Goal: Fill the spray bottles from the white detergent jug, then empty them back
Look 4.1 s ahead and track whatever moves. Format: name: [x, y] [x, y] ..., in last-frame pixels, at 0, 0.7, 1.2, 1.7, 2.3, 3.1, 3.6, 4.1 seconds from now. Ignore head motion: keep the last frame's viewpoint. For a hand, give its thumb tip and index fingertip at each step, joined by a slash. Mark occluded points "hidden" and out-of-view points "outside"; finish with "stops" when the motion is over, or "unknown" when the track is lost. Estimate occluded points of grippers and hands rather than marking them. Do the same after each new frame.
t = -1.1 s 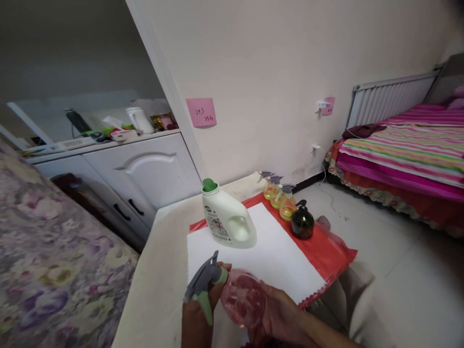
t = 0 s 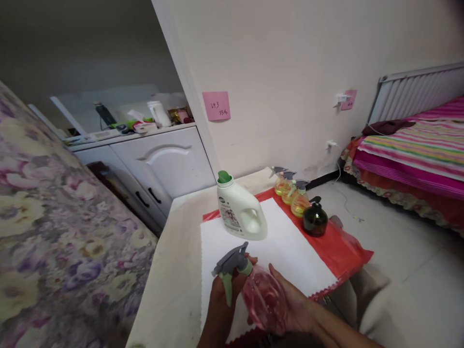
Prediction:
pink spray bottle: [260, 294] [254, 287] [255, 290] [260, 276] [259, 274] [263, 272] [276, 269] [335, 242]
right hand: [267, 263]/[251, 288] [268, 264]/[253, 293] [268, 266]/[253, 292] [277, 273]/[257, 274] [272, 299]/[259, 260] [262, 309]/[263, 253] [277, 292]/[276, 249] [334, 255]/[335, 227]

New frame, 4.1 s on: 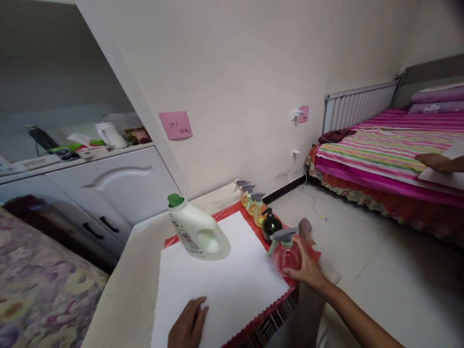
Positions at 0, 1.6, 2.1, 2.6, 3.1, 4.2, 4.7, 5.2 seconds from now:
left hand: [207, 308]/[207, 301] [205, 310]/[205, 301] [205, 309]/[205, 300] [205, 309]/[206, 301] [205, 310]/[206, 301] [205, 315]/[207, 304] [203, 321]/[209, 312] [203, 323]/[210, 315]
right hand: [285, 269]/[287, 240] [289, 261]/[292, 234] stops

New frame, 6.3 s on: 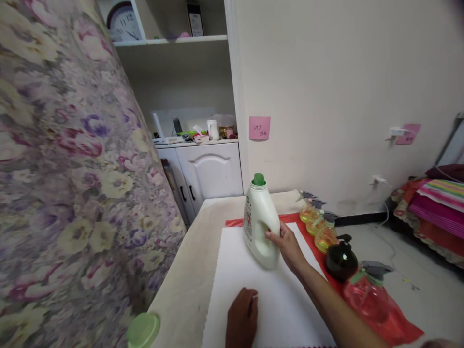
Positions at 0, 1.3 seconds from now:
white detergent jug: [261, 223] [268, 234]
right hand: [268, 232]/[267, 225] [267, 260]/[268, 256]

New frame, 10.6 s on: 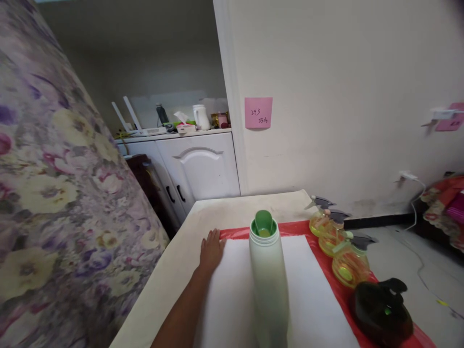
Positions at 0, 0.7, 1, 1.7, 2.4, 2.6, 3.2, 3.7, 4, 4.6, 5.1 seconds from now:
left hand: [222, 238]/[218, 231] [228, 248]/[223, 237] [239, 322]/[231, 293] outside/[245, 329] outside/[235, 347] outside outside outside outside outside outside

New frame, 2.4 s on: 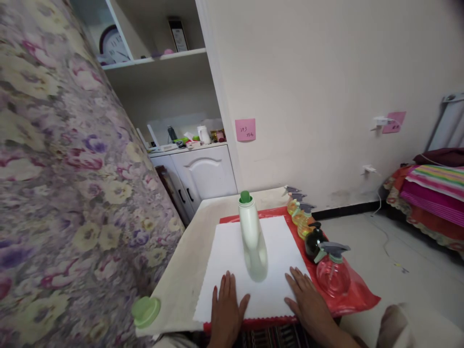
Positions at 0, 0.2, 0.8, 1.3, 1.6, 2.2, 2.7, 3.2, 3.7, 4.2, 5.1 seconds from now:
left hand: [243, 296]/[234, 277] [243, 299]/[233, 280] [247, 311]/[242, 288] [254, 329]/[258, 297] [263, 334]/[269, 301] [263, 335]/[271, 303] [267, 332]/[270, 302] [262, 335]/[270, 302] [272, 333]/[279, 302] [278, 324]/[282, 304] [281, 306]/[259, 267]
right hand: [287, 298]/[286, 276] [287, 297]/[285, 275] [292, 309]/[286, 284] [295, 338]/[275, 300] [297, 341]/[275, 300] [299, 342]/[276, 300] [299, 342]/[276, 300] [297, 341]/[277, 300] [299, 338]/[283, 304] [292, 330]/[283, 303] [299, 309]/[309, 263]

